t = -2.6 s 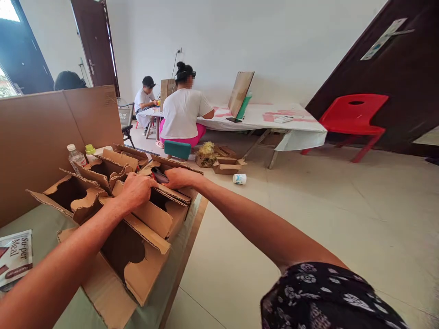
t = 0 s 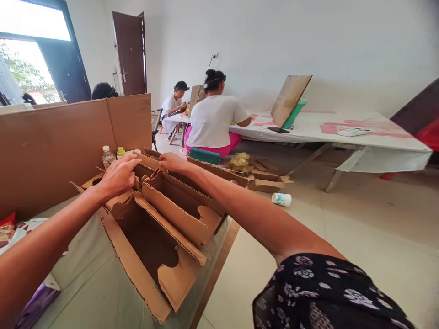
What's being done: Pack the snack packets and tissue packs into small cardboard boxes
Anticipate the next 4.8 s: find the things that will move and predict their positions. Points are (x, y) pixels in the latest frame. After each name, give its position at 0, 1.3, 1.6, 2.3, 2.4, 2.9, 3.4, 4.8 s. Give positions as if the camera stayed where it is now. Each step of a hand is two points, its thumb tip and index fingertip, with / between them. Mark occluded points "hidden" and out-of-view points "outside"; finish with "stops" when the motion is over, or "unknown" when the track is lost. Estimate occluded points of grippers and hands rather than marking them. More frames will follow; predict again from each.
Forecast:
colorful rice cracker bag: hidden (152, 125) (112, 157) outside stops
small cardboard box: (151, 251) (151, 251) (151, 251) (151, 251) (151, 251) (151, 251) (151, 251) outside
left hand: (131, 172)/(142, 162) (154, 176)/(151, 169) (112, 219)/(119, 213) unknown
right hand: (159, 165)/(158, 168) (166, 127)/(160, 118) unknown

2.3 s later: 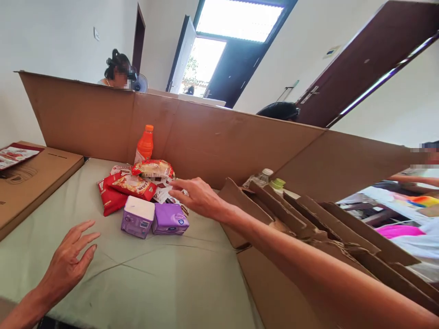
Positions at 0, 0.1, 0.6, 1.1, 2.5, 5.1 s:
small cardboard box: (288, 291) (288, 291) (288, 291) (288, 291) (135, 288) hidden
left hand: (95, 245)/(102, 236) (94, 249)/(101, 239) (122, 253)/(126, 240) (142, 247)/(145, 235) unknown
right hand: (171, 193)/(167, 190) (175, 211)/(171, 210) outside/(177, 315) (316, 323)/(376, 310) (197, 280)/(179, 266) unknown

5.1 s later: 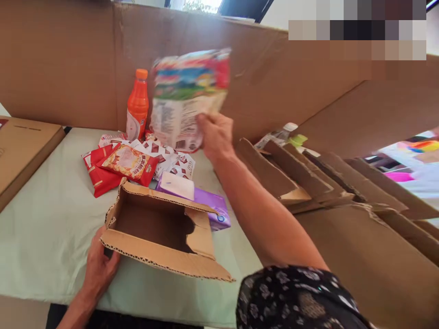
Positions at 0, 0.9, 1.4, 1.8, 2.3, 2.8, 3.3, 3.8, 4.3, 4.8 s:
colorful rice cracker bag: hidden (192, 234) (345, 187) hidden hidden (371, 190) (219, 217) (171, 228) (158, 236) (155, 231)
small cardboard box: hidden (180, 275) (163, 243) (175, 243) (163, 222) (168, 214) (177, 244) (195, 270) (190, 278) (189, 278)

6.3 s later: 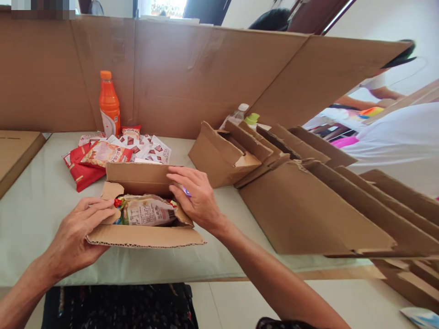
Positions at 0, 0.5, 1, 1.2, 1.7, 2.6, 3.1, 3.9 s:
small cardboard box: (145, 212) (144, 207) (147, 205) (147, 204) (144, 205) (92, 250) (32, 274) outside
left hand: (109, 230)/(120, 214) (112, 209)/(109, 193) (113, 209)/(115, 187) (114, 210)/(122, 198) (131, 225)/(130, 202) (58, 293)/(70, 254) (8, 328)/(15, 287) outside
right hand: (171, 188)/(162, 183) (186, 200)/(174, 200) (184, 210)/(177, 185) (184, 232)/(172, 198) (167, 228)/(158, 202) (146, 263)/(133, 226) (115, 253)/(89, 231) (50, 196)/(21, 188)

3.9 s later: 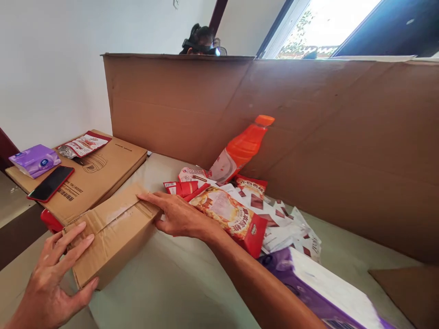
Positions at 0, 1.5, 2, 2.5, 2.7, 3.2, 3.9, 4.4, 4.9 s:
red snack packet with cracker picture: (226, 215) (226, 215) (226, 215) (226, 215) (226, 215) (226, 215) (226, 215) (226, 215) (220, 195)
small cardboard box: (110, 233) hidden (138, 128) stops
purple tissue pack with white top: (322, 291) (322, 291) (322, 291) (322, 291) (322, 291) (322, 291) (333, 294) hidden hidden
right hand: (158, 220)/(136, 197) (202, 268)/(194, 255) unknown

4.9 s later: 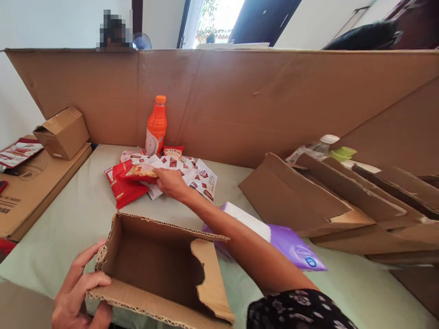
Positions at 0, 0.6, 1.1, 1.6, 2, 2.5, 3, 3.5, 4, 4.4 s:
red snack packet with cracker picture: (141, 171) (157, 210) hidden hidden hidden hidden hidden hidden hidden hidden
small cardboard box: (165, 270) (166, 278) (160, 293) (166, 291) (168, 298) (164, 294) (166, 287) (171, 296) outside (171, 307)
red snack packet: (128, 189) (128, 189) (179, 195) (163, 287) (143, 278) (167, 297) stops
white and brown snack packet: (154, 186) (154, 186) (154, 186) (154, 186) (154, 186) (154, 186) (185, 203) (304, 268) outside (143, 273)
left hand: (98, 287)/(108, 286) (102, 288)/(108, 289) (91, 295)/(98, 297) (104, 288)/(111, 289) (107, 304)/(116, 306) (129, 310)/(142, 310) (125, 315)/(138, 317) (127, 309)/(135, 317) (125, 312)/(135, 312) (123, 316)/(135, 316)
right hand: (160, 178)/(153, 174) (172, 227)/(159, 214) (182, 202)/(173, 195) (196, 286)/(180, 293) (177, 277)/(173, 281) (175, 175)/(169, 179) unknown

